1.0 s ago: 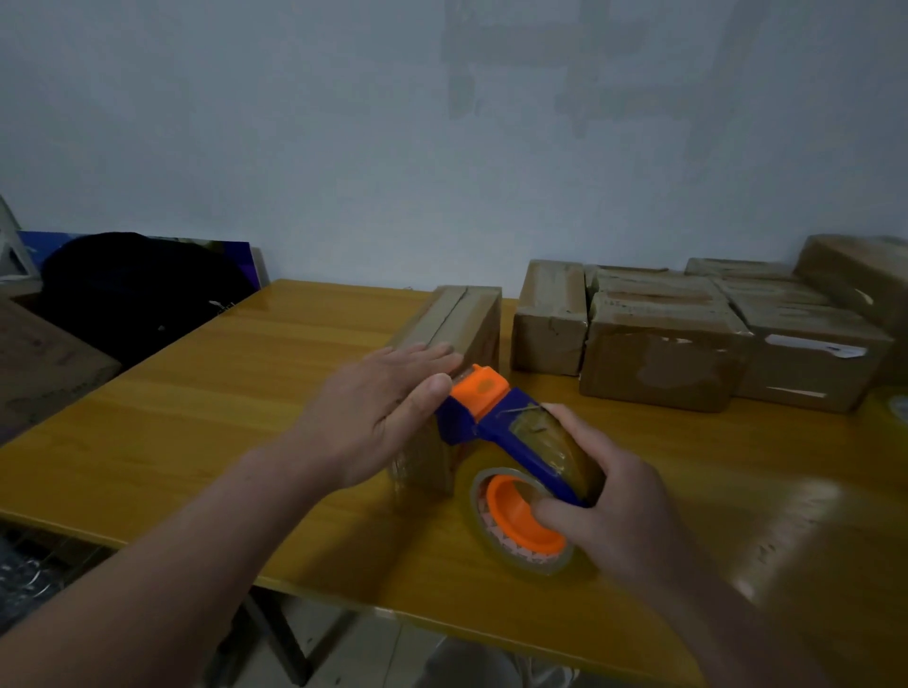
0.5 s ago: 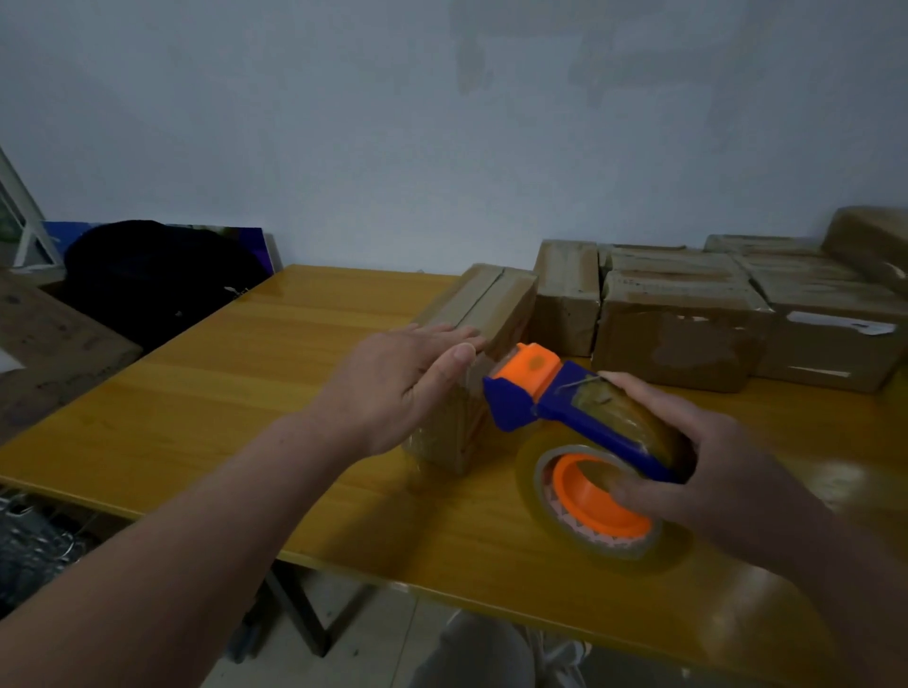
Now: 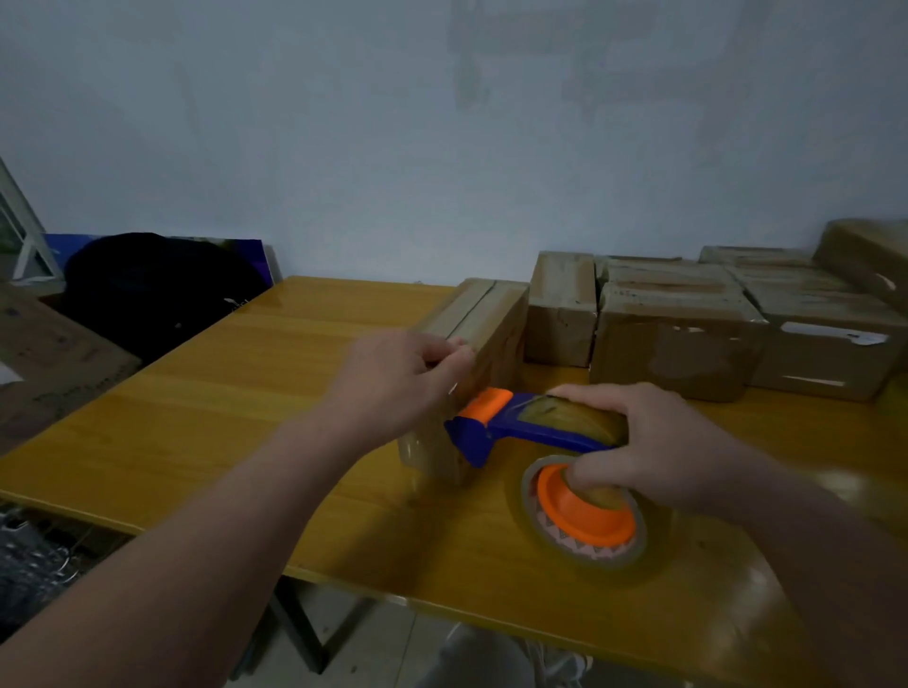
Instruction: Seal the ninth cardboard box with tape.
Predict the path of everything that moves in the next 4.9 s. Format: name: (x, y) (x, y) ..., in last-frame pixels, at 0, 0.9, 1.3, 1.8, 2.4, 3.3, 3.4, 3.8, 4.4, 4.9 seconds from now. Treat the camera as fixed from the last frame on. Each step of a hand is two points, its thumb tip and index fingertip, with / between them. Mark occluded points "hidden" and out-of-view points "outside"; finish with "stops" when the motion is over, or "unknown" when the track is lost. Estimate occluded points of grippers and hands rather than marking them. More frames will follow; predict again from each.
narrow cardboard box with red print: (465, 366) (463, 373) (467, 374) (460, 368) (439, 373) (505, 391) (503, 391) (499, 389) (465, 356) (468, 365)
blue and orange tape dispenser: (560, 465) (589, 462) (615, 452) (624, 426) (615, 441) stops
left hand: (480, 344)/(467, 359) (480, 350)/(470, 356) (469, 348)/(468, 352) (486, 397)/(476, 353) (411, 276)/(430, 275) (511, 306)/(520, 277) (519, 313)/(523, 276) (507, 313)/(503, 321) (469, 321)/(454, 248) (461, 342)/(430, 254)
right hand: (553, 481)/(529, 386) (547, 407)/(566, 412) (556, 418)/(582, 405) (593, 437)/(604, 374) (518, 358)/(524, 297) (556, 297)/(553, 282) (548, 300)/(546, 286) (538, 300)/(551, 308) (540, 227)/(536, 279) (502, 307)/(474, 280)

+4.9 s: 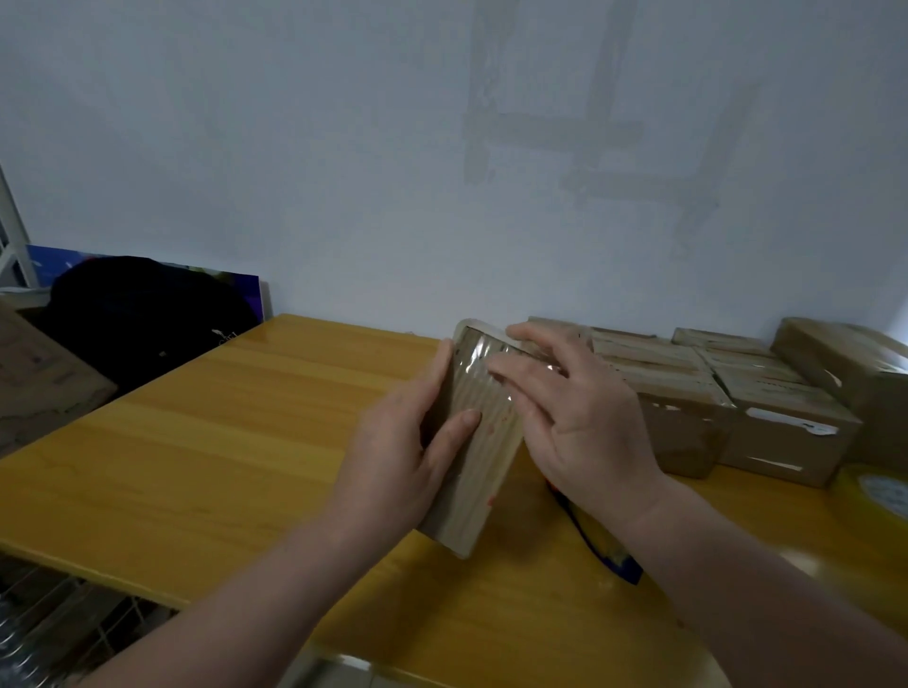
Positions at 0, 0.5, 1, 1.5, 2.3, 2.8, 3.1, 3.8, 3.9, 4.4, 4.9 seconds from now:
narrow cardboard box with red print: (480, 433) (492, 451) (488, 446) (474, 446) (468, 448) (473, 448) (473, 449) (473, 449) (475, 450) (479, 449) (476, 418)
left hand: (477, 411)/(452, 326) (487, 446)/(465, 361) (460, 473)/(472, 411) (457, 474)/(471, 424) (455, 461)/(456, 428) (449, 426)/(466, 434) (430, 400)/(446, 413) (435, 406)/(447, 423) (439, 408)/(448, 423) (471, 463)/(463, 420) (516, 449)/(481, 392)
right hand: (514, 381)/(490, 354) (516, 382)/(485, 362) (509, 463)/(485, 444) (504, 472)/(490, 464) (483, 451)/(477, 431) (490, 503)/(474, 407) (486, 518)/(462, 426) (468, 515)/(437, 436) (478, 526)/(442, 445) (531, 525)/(500, 445) (570, 450)/(563, 447)

